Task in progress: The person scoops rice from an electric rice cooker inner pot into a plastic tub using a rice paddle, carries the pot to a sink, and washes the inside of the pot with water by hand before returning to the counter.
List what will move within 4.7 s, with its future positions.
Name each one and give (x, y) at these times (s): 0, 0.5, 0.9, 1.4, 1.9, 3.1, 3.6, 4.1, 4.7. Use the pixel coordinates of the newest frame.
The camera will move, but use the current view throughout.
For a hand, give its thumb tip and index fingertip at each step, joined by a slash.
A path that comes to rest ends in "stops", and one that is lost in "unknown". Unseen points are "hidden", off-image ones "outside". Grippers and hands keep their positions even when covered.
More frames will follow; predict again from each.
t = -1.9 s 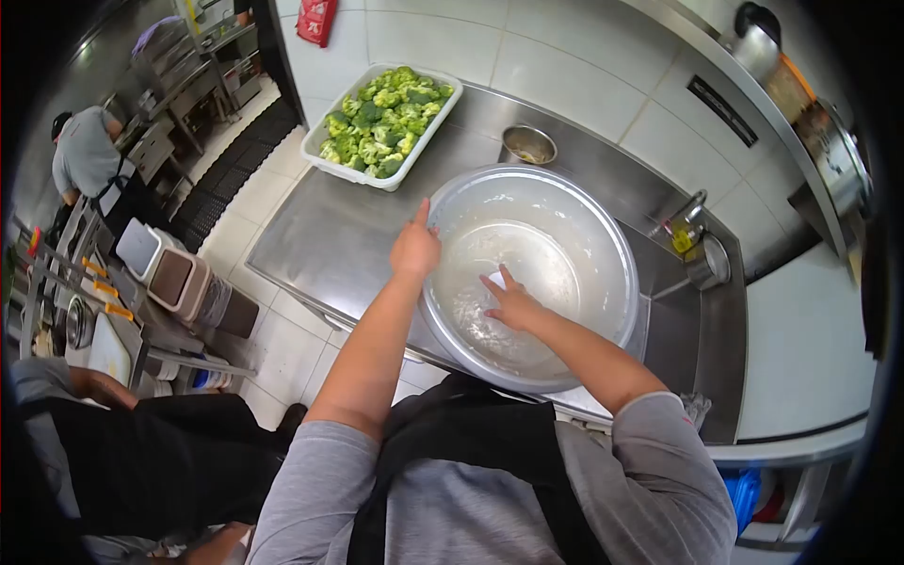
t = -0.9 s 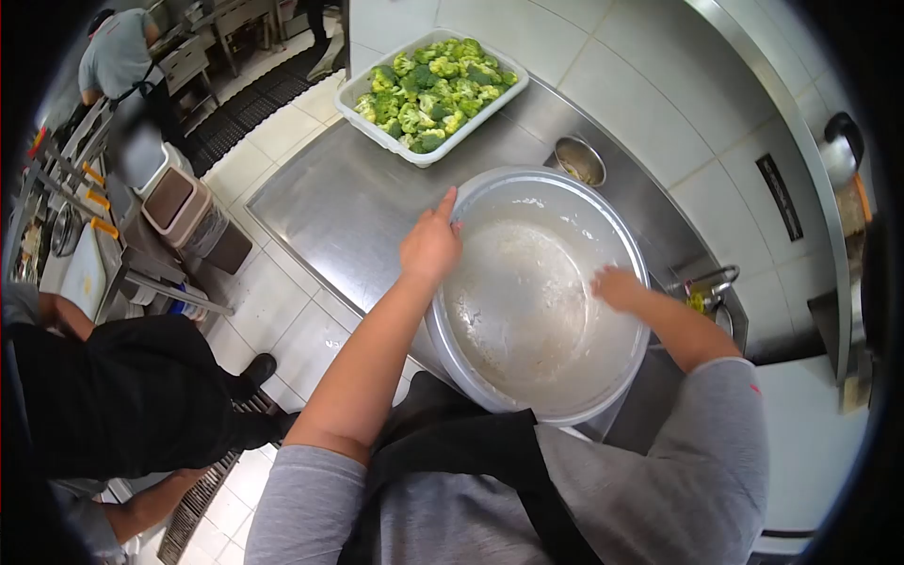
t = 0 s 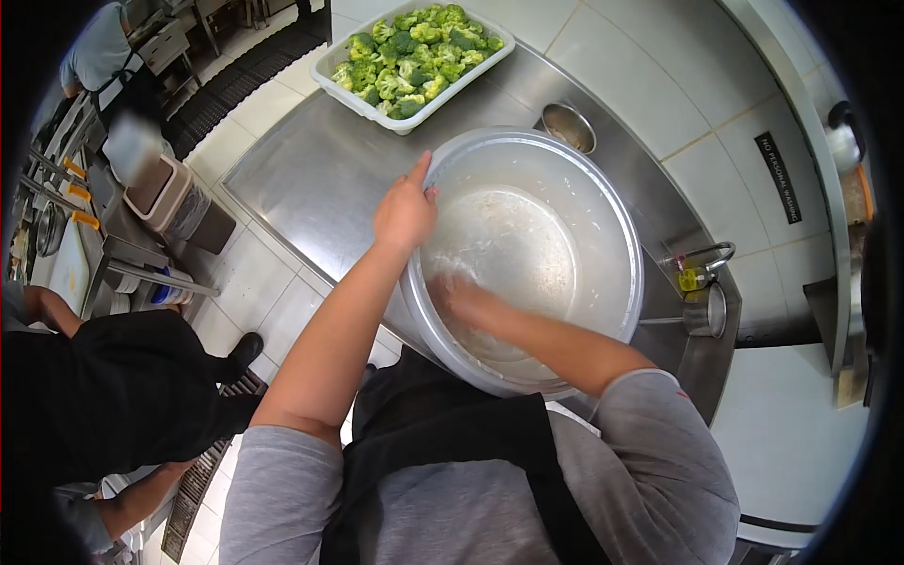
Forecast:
small white plastic cap: hidden (497, 228) (525, 212) (505, 242) (502, 213) (482, 203) (465, 219) (474, 222) hidden
right hand: (450, 298)/(442, 283) (497, 234)/(501, 220) (517, 216)/(522, 202) (506, 248)/(512, 227) (501, 229)/(504, 208) (480, 216)/(481, 201) (464, 238)/(467, 223) (473, 238)/(477, 227) (450, 277)/(446, 271)

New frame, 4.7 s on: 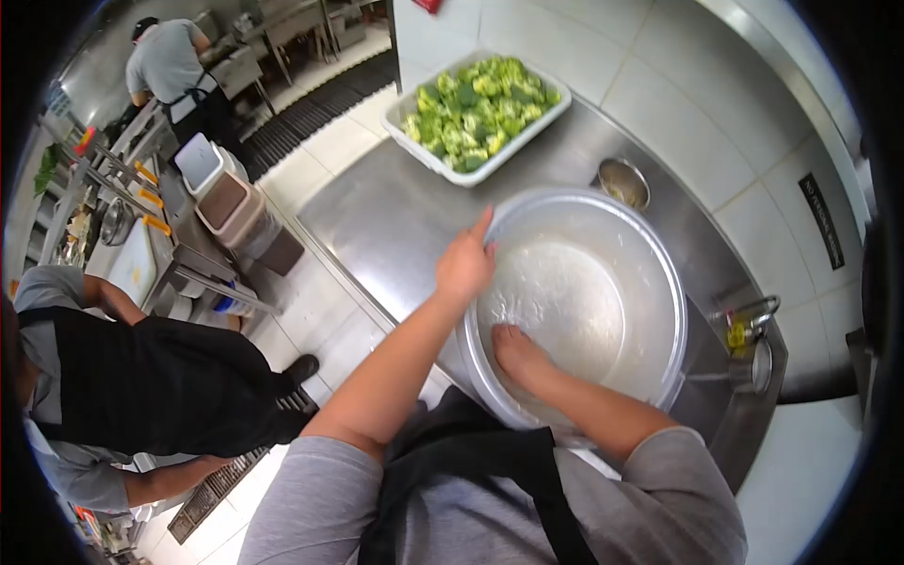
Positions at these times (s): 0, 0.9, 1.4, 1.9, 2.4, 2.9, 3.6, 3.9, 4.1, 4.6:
large silver rice cooker inner pot: (572, 309) (571, 311) (563, 302) (561, 299) (570, 309) (583, 312) (586, 328) (597, 340) (606, 347) (616, 350)
small white plastic cap: hidden hidden hidden hidden (557, 292) (614, 320) hidden hidden hidden (613, 335)
left hand: (491, 245)/(487, 212) (513, 244)/(508, 212) (511, 238)/(507, 216) (512, 237)/(507, 217) (511, 237)/(506, 215) (596, 312)/(611, 298) (560, 279)/(568, 266) (572, 355)/(592, 348) (592, 347)/(611, 339) (604, 344)/(620, 336)
right hand: (503, 327)/(500, 320) (518, 320)/(524, 307) (566, 296)/(576, 291) (534, 288)/(541, 276) (562, 297)/(559, 292) (634, 330)/(616, 307) (652, 398)/(679, 382) (659, 402)/(680, 395) stops

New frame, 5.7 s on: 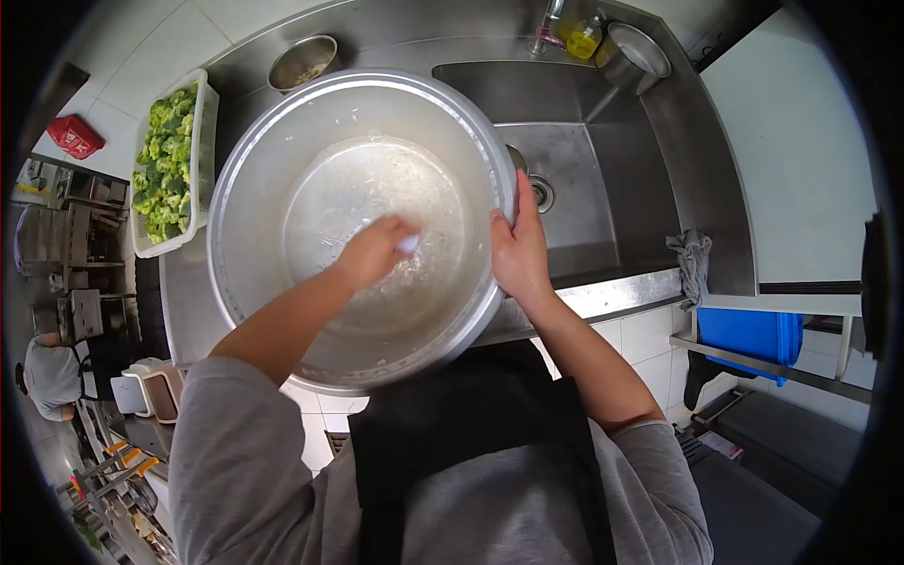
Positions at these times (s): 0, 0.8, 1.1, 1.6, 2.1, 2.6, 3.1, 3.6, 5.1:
large silver rice cooker inner pot: (362, 230) (357, 238) (355, 241) (357, 239) (358, 240) (360, 240) (366, 235) (365, 233) (323, 243)
small white plastic cap: (408, 244) (413, 278) (395, 266) (390, 232) (399, 232) (406, 223) (408, 212) (410, 200) (277, 303)
left hand: (406, 251)/(418, 229) (407, 275)/(420, 260) (392, 269)/(405, 248) (386, 244)/(400, 222) (387, 248)/(403, 227) (396, 236)/(409, 217) (417, 227)/(432, 210) (408, 201)/(413, 181) (280, 317)/(283, 287)

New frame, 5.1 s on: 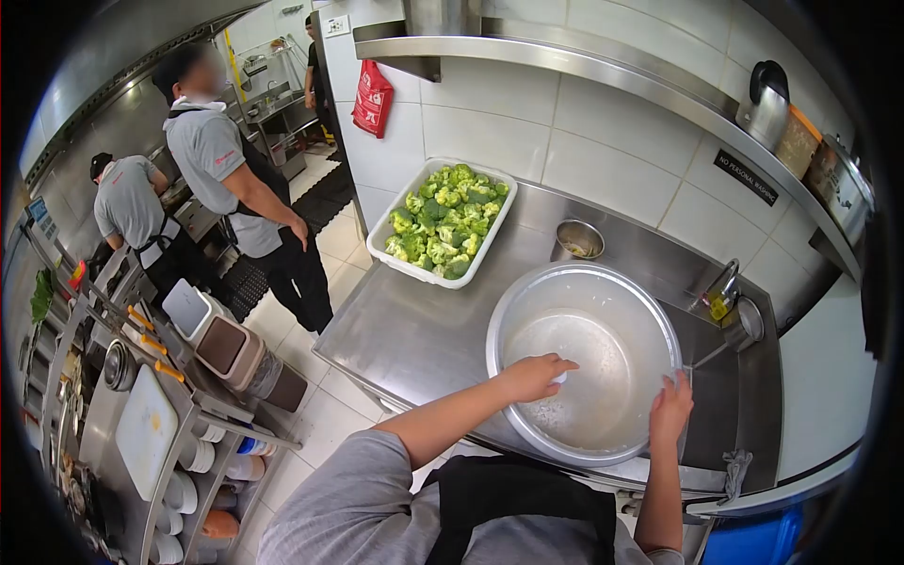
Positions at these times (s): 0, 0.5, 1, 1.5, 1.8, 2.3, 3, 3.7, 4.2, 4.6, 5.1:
large silver rice cooker inner pot: (583, 363) (619, 368) (583, 363) (579, 365) (579, 365) (579, 365) (579, 365) (582, 367) (578, 366) (580, 365) (590, 367)
small white plastic cap: (559, 377) (585, 383) (745, 339) (740, 318) hidden hidden hidden hidden hidden hidden hidden
left hand: (555, 386)/(572, 371) (571, 387)/(579, 368) (509, 379)/(510, 344) (554, 422)/(559, 382) (590, 435)/(601, 403) (573, 362)/(537, 346) (535, 434)/(522, 427) (566, 408)/(554, 409) (560, 405)/(554, 405) (561, 397)/(550, 403) (560, 383)/(553, 387)
right hand: (661, 397)/(665, 377) (598, 385)/(600, 381) (746, 339)/(741, 342) (737, 331)/(739, 320) (741, 319)/(743, 325) (750, 310)/(752, 305) (699, 376)/(698, 367) (565, 441)/(546, 430) (541, 347)/(539, 335) (634, 375)/(622, 358) (536, 359)/(534, 336)

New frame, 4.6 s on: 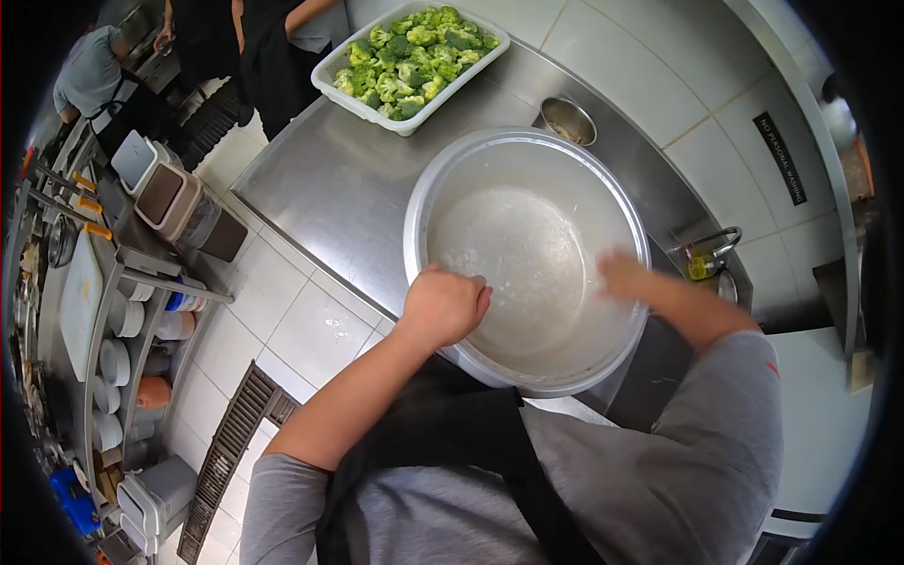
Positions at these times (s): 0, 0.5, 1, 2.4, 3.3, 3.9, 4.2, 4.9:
large silver rice cooker inner pot: (527, 261) (539, 268) (542, 271) (542, 272) (537, 275) (541, 274) (542, 275) (559, 277)
left hand: (488, 295)/(472, 298) (490, 277)/(480, 279) (490, 279)/(489, 273) (498, 279)/(485, 280) (490, 276)/(480, 282) (490, 273)/(479, 277) (490, 272)/(479, 274) (507, 244)/(523, 242)
right hand: (588, 297)/(580, 271) (478, 238)/(481, 211) (501, 172)/(501, 173) (479, 265)/(471, 245) (573, 354)/(569, 345) (511, 270)/(518, 245) (536, 244)/(538, 219) (669, 291)/(665, 290)

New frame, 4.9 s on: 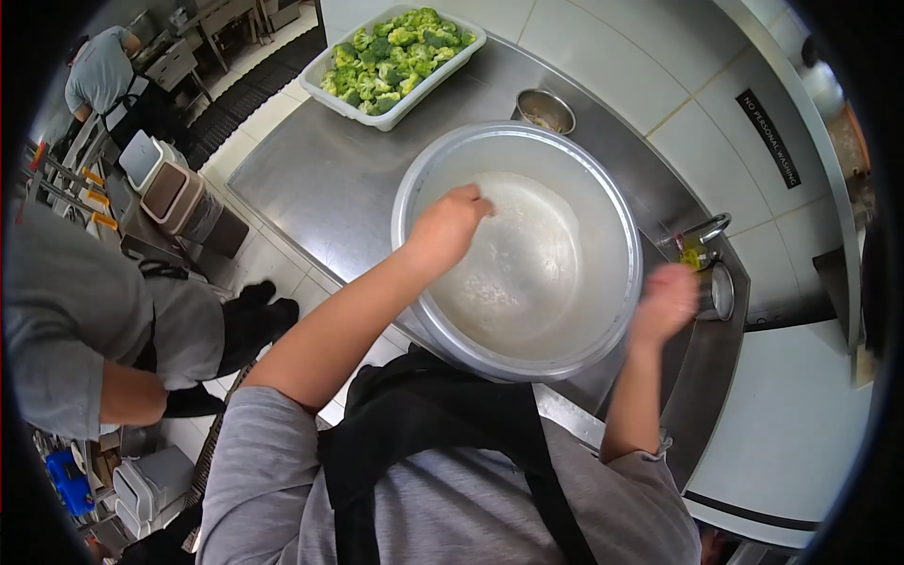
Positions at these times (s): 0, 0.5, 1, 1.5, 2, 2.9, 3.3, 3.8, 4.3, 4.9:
large silver rice cooker inner pot: (516, 251) (548, 241) (603, 213) (619, 203) (619, 210) (598, 214) (577, 221) (602, 207) (582, 201) hidden
left hand: (462, 219)/(479, 217) (471, 331)/(463, 306) (559, 311)/(553, 275) (605, 302)/(595, 271) (612, 310)/(603, 282) (669, 229)/(662, 225) (665, 249)/(673, 235) (546, 261)/(558, 238) (322, 374)/(323, 370) (334, 560)/(335, 558)
right hand: (637, 266)/(634, 266) (658, 277)/(674, 266) (656, 250)/(666, 240) (695, 233)/(694, 229) (678, 209)/(670, 210) (688, 219)/(679, 217) (685, 258)/(678, 261) (643, 253)/(641, 251) (502, 319)/(500, 319) (309, 374)/(314, 362)

